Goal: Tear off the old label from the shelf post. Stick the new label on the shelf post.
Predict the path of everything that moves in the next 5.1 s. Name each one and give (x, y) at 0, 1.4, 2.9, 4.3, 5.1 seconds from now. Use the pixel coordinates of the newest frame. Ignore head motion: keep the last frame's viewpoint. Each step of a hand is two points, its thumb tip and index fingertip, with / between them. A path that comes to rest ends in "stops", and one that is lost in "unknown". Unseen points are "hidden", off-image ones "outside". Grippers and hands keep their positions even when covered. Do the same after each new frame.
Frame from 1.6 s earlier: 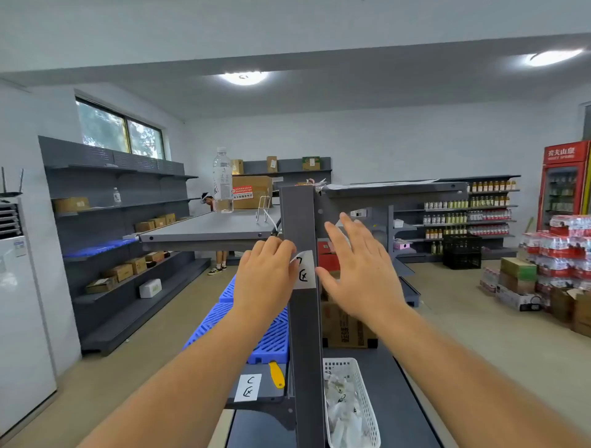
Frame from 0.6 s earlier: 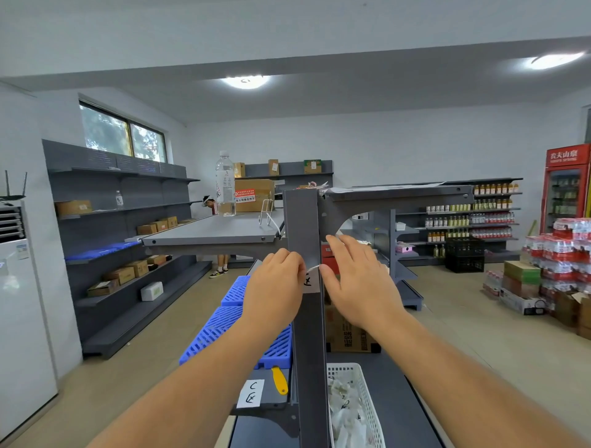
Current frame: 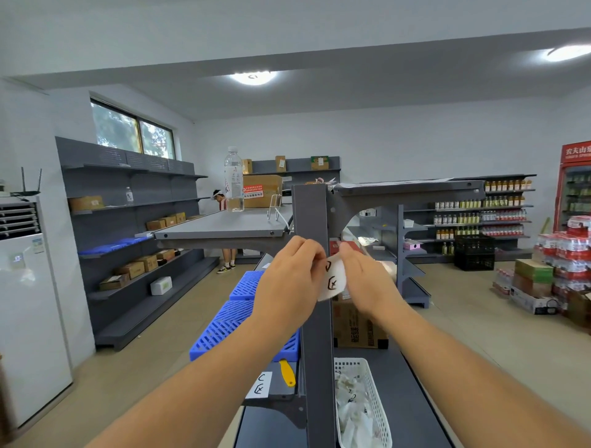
white handwritten label: (332, 277) (357, 288) hidden hidden hidden
white handwritten label: (260, 385) (260, 385) (260, 385) (271, 375) (299, 286)
left hand: (323, 260)/(323, 259) (352, 273)/(361, 265) (284, 310)/(291, 307) (263, 383)/(266, 386) (303, 297)/(303, 293)
right hand: (343, 247)/(335, 272) (356, 270)/(353, 269) (359, 340)/(354, 342) (353, 321)/(346, 324) (310, 287)/(299, 306)

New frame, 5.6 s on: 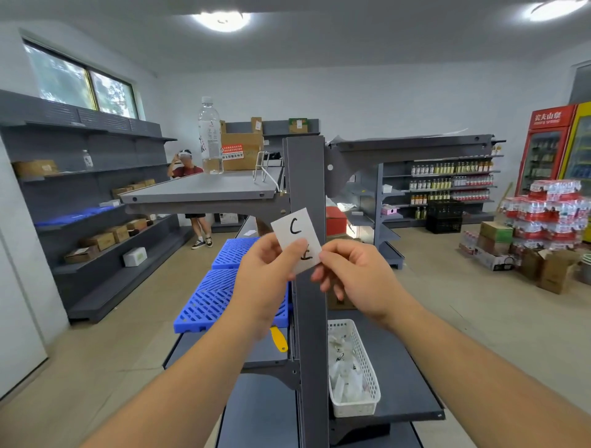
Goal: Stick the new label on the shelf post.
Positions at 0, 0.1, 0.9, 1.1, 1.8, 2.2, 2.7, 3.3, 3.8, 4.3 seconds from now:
white handwritten label: (296, 238) (295, 239) (294, 234) (294, 235) (293, 236) (293, 239) (315, 243) (322, 272) (317, 256) (305, 253)
white label backing paper: hidden hidden hidden hidden hidden hidden hidden hidden (337, 263) (374, 315)
left hand: (301, 243)/(299, 236) (305, 246)/(310, 242) (305, 240)/(309, 237) (305, 241)/(310, 238) (306, 242)/(310, 239) (306, 241)/(309, 239) (318, 258)/(318, 253) (317, 258)/(323, 263) (293, 243)/(305, 247) (278, 246)/(289, 249)
right hand: (321, 252)/(314, 267) (323, 253)/(313, 267) (329, 255)/(321, 258) (327, 252)/(320, 256) (325, 254)/(319, 258) (327, 253)/(319, 259) (327, 255)/(322, 261) (329, 261)/(324, 267) (352, 265)/(349, 272) (385, 316)/(386, 324)

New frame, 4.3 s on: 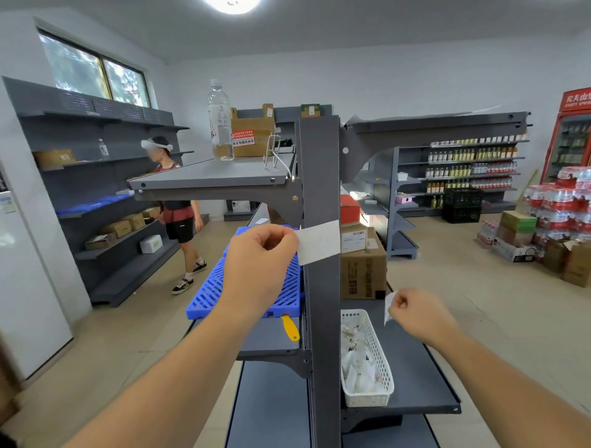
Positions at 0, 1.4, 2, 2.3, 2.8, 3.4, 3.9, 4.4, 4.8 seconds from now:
white handwritten label: (319, 242) (302, 251) (329, 245) (328, 234) (325, 214) stops
left hand: (289, 234)/(301, 237) (278, 243)/(286, 247) (313, 239)/(316, 243) (331, 249)/(330, 252) (321, 246)/(323, 246) (307, 241)/(309, 244) (310, 243)/(315, 224) (315, 246)/(317, 212) (314, 237)/(316, 210)
right hand: (401, 308)/(402, 317) (364, 306)/(368, 314) (336, 218)/(332, 245) (347, 236)/(345, 251) (344, 213)/(340, 223) (339, 210)/(334, 220) (338, 210)/(334, 220) (338, 208)/(333, 220) (342, 206)/(346, 214)

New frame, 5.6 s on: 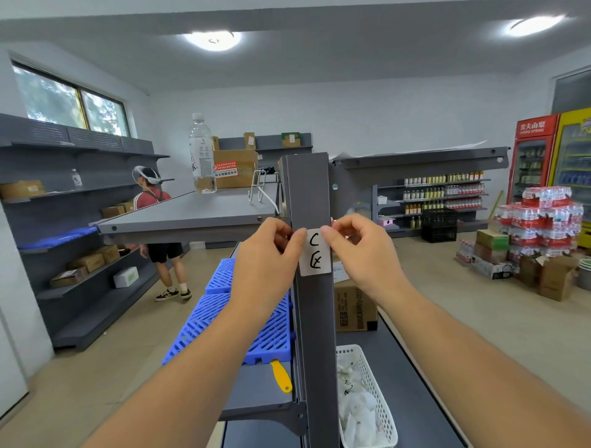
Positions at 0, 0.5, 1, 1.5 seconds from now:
left hand: (299, 227)/(292, 235) (304, 273)/(292, 273) (307, 268)/(293, 275) (301, 271)/(296, 276)
right hand: (327, 225)/(330, 229) (325, 270)/(332, 266) (327, 266)/(332, 264) (328, 265)/(331, 263)

